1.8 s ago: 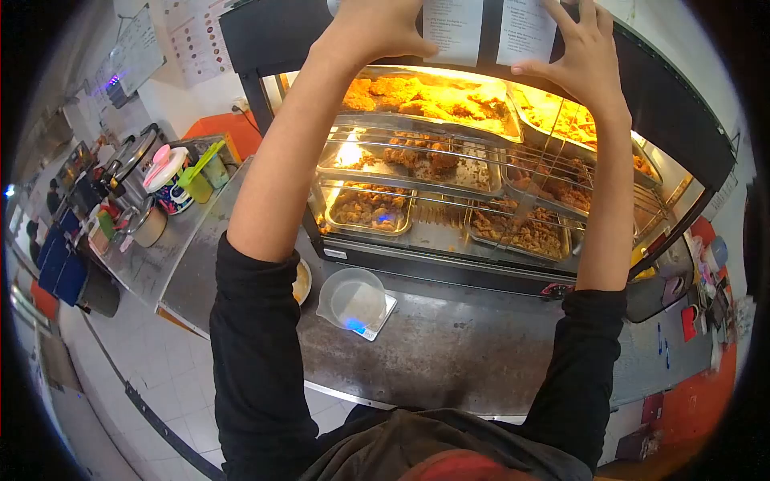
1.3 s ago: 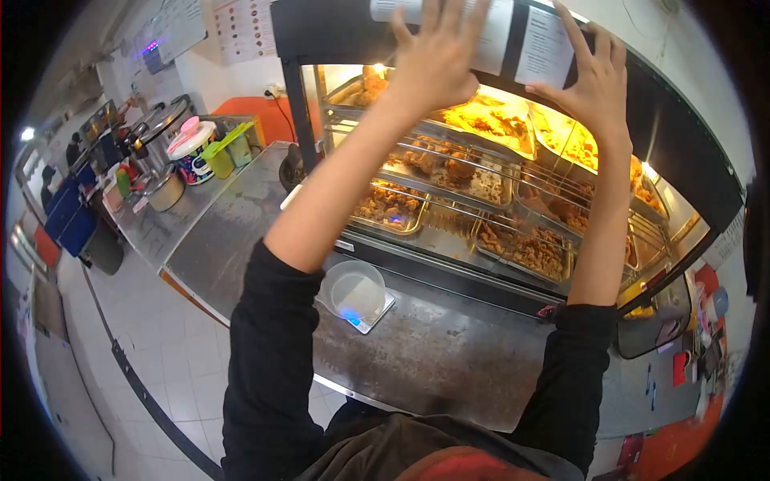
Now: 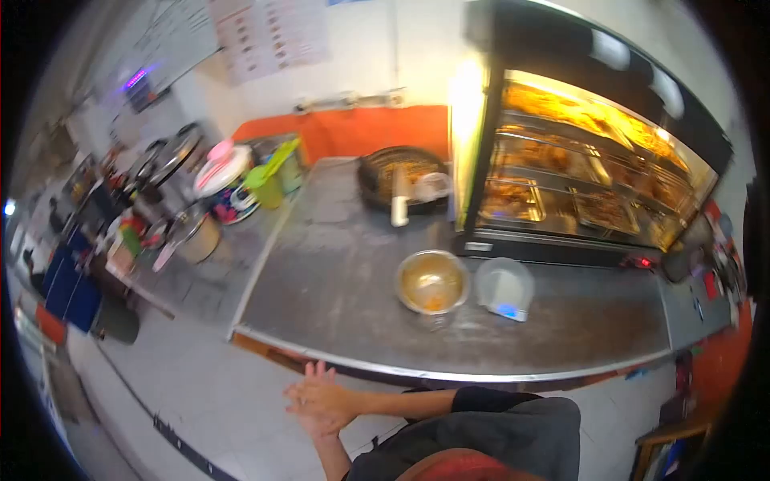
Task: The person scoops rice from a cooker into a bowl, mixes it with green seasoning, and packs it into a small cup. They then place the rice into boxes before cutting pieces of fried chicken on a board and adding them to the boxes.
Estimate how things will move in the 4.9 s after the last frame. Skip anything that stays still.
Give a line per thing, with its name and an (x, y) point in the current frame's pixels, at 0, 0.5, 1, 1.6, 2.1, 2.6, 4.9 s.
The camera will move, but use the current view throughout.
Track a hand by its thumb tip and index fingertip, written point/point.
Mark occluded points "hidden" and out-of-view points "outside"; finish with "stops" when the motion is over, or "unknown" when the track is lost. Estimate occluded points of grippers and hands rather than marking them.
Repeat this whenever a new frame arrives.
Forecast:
navy and white takeaway box: hidden hidden hidden hidden (106, 176) hidden (203, 276)
left hand: (288, 391)/(308, 366) (214, 351)/(231, 339) (129, 337)/(138, 333) (97, 232)/(96, 227) (104, 186)/(104, 182) unknown
right hand: (324, 427)/(300, 406) (217, 360)/(216, 350) (143, 342)/(136, 327) (99, 261)/(99, 257) (90, 204)/(92, 190) unknown

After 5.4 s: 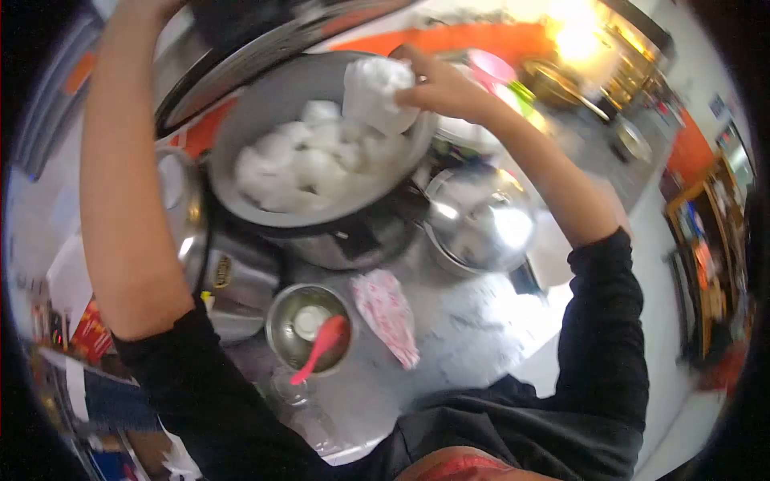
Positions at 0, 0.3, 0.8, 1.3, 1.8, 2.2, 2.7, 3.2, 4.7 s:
navy and white takeaway box: (551, 253) (551, 253) (550, 252) (637, 239) (636, 180) (617, 184) (619, 162) (631, 156) (631, 156)
navy and white takeaway box: (607, 224) (607, 224) (607, 224) (606, 224) (606, 224) (587, 212) (599, 173) (608, 162) (608, 162)
large steel rice cooker lid: (271, 48) (329, 107) (324, 112) stops
paper-wrapped rice ball: (379, 94) (561, 241) (545, 246) (641, 229) (637, 174) (613, 179) (612, 158) hidden hidden
steel mixing bowl: (310, 328) (310, 328) (310, 328) (310, 328) (310, 328) (310, 328) (310, 328) (310, 328) (551, 287)
red rice paddle: (321, 346) (321, 346) (321, 346) (321, 346) (321, 346) (321, 346) (321, 346) (321, 346) (566, 302)
small white cup: (310, 322) (310, 322) (310, 322) (310, 322) (310, 322) (310, 322) (310, 322) (310, 322) (544, 283)
left hand: outside (379, 151)/(358, 91) (488, 246)/(485, 238) (584, 264)/(585, 265) (592, 265)/(592, 244) (583, 255)/(582, 247) (610, 211)/(605, 193) (596, 242)/(590, 237) (525, 300)/(517, 289)
right hand: (436, 118)/(429, 75) (566, 246)/(570, 221) (543, 293)/(542, 279) (653, 281)/(654, 276) (642, 211)/(641, 209) (625, 213)/(625, 207) (628, 194)/(626, 184) (646, 177)/(656, 177) (579, 281)/(567, 275)

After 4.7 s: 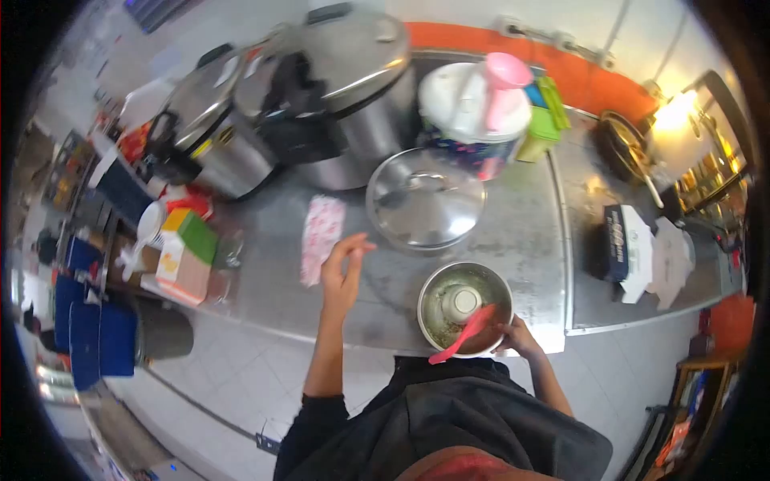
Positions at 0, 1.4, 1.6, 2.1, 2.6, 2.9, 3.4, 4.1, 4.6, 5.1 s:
steel mixing bowl: (464, 309) (496, 272) stops
red rice paddle: (466, 333) (497, 290) stops
small white cup: (462, 302) (497, 269) stops
pink plastic ladle: (507, 72) outside (485, 43) (459, 104) (482, 125) (478, 127) (482, 131) (474, 106) (493, 125) (482, 105)
floral rice cooker with white lid: (473, 118) (476, 112) (467, 122) (470, 118) (467, 119) (465, 122) (462, 123) (459, 125) stops
left hand: (361, 252)/(363, 239) outside (463, 38)/(468, 25) (451, 92)/(449, 92) (469, 115)/(478, 109) (466, 117)/(469, 114) (471, 125)/(473, 123) (459, 108)/(459, 105) (478, 126)/(477, 119) (470, 107)/(475, 100)
right hand: (497, 325)/(493, 313) (521, 41)/(542, 26) (530, 16)/(544, 10) (497, 150)/(540, 129) (485, 155)/(531, 134) (482, 157)/(530, 134) unknown

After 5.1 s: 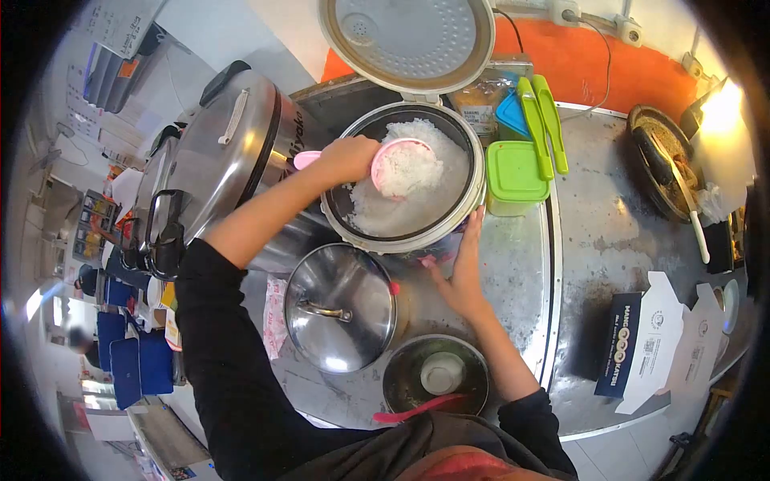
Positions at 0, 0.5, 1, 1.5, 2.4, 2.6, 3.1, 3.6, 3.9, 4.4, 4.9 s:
red rice paddle: (419, 408) (419, 408) (419, 408) (433, 421) (463, 387) stops
small white cup: (442, 373) (442, 373) (442, 373) (442, 373) (512, 371) (516, 358) (508, 309) stops
pink plastic ladle: (403, 168) (420, 190) (351, 172) (388, 380) (407, 398) (405, 395) (383, 381) (389, 168) (406, 196) (358, 171) (418, 388)
left hand: (384, 177)/(397, 158) (395, 192)/(395, 179) (351, 210)/(355, 191) (369, 407)/(378, 393) (383, 408)/(385, 385) (377, 405)/(378, 381) (367, 397)/(366, 373) (373, 165)/(378, 142) (386, 188)/(391, 174) (335, 199)/(333, 193) (384, 395)/(399, 371)
right hand: (428, 260)/(477, 212) (435, 249)/(475, 210) (472, 347)/(486, 318) (425, 439)/(412, 420) (490, 399)/(532, 361) (496, 382)/(537, 349) (507, 363)/(551, 329) (414, 282)/(467, 222) (412, 258)/(464, 221) (454, 264)/(487, 217) (488, 52)/(523, 18)

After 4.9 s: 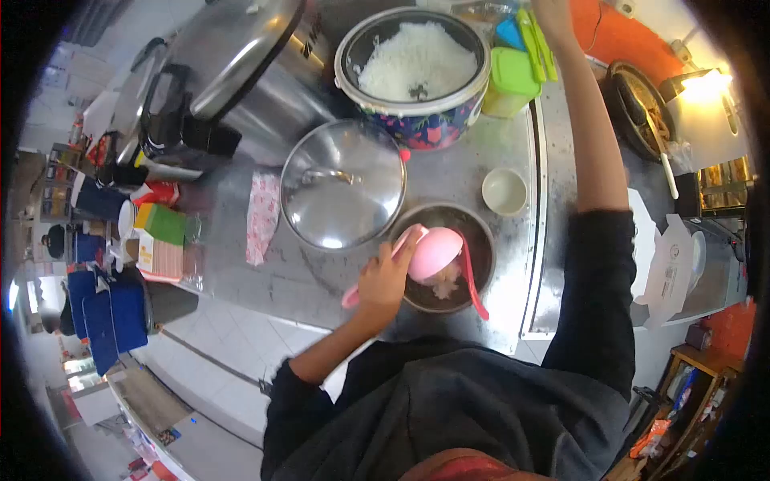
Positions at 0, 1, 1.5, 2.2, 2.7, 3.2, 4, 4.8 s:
pink plastic ladle: (433, 253) (488, 33) (476, 42) stops
green measuring spoon: (531, 46) (531, 46) (531, 46) (520, 41) (541, 33) (535, 116) (558, 282) (508, 197)
green measuring spoon: (545, 48) (545, 48) (545, 48) (565, 43) (598, 44) (598, 44) hidden hidden
clear tub of green seasoning: (510, 42) (510, 42) (510, 42) (510, 42) (510, 42) (530, 52) (563, 242) (546, 260)
blue square lid: (509, 34) (509, 34) (509, 34) (509, 34) (509, 34) (525, 43) (557, 220) (538, 176)
left hand: (397, 266)/(416, 233) (486, 54)/(460, 7) (476, 67)/(488, 26) (533, 83)/(522, 69) (563, 68)/(555, 51) (554, 140)/(551, 133) (559, 272)/(569, 263) (545, 214)/(551, 196)
right hand: outside (531, 124)/(555, 109) (498, 87)/(554, 81) (549, 61)/(549, 53) (561, 98)/(568, 73) (530, 59)/(556, 45) (556, 254)/(599, 247) (524, 283)/(582, 273)

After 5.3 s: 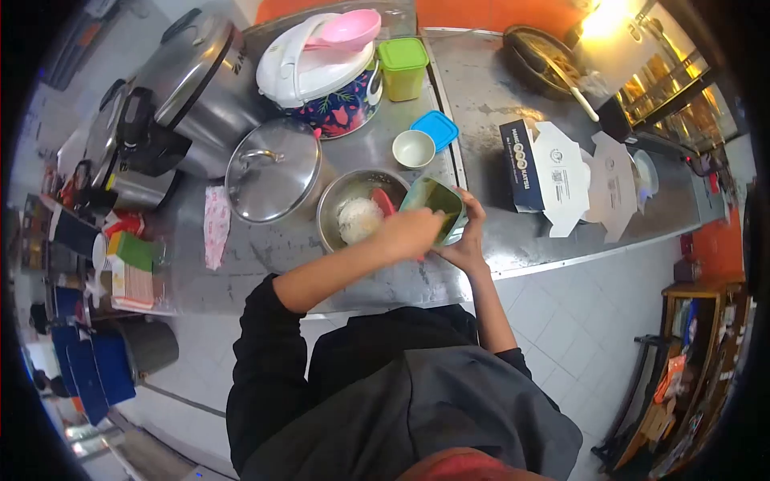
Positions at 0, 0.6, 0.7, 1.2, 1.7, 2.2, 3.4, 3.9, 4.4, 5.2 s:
green measuring spoon: (436, 216) (392, 238) (370, 234) (326, 231) (326, 241) (327, 242) (409, 171) (394, 171) (395, 163) (371, 126)
clear tub of green seasoning: (433, 209) (437, 209) (443, 205) (453, 195) (448, 191) (444, 193) (453, 200) (446, 196) (444, 197) (436, 84)
blue square lid: (436, 130) (436, 130) (436, 130) (436, 130) (436, 130) (436, 130) (454, 197) (443, 201) (441, 204) (441, 74)
left hand: (424, 232)/(435, 210) (395, 240)/(408, 222) (370, 239)/(380, 219) (316, 249)/(322, 226) (321, 261)/(329, 238) (326, 261)/(322, 238) (428, 182)/(412, 174) (419, 185)/(404, 177) (417, 177)/(405, 169) (377, 139)/(368, 131)
right hand: (425, 238)/(465, 197) (432, 238)/(470, 192) (435, 236)/(474, 188) (444, 221)/(491, 181) (431, 214)/(489, 188) (462, 205)/(504, 180) (490, 215)/(448, 154) (484, 204)/(457, 163) (463, 212)/(461, 173) (421, 80)/(459, 67)

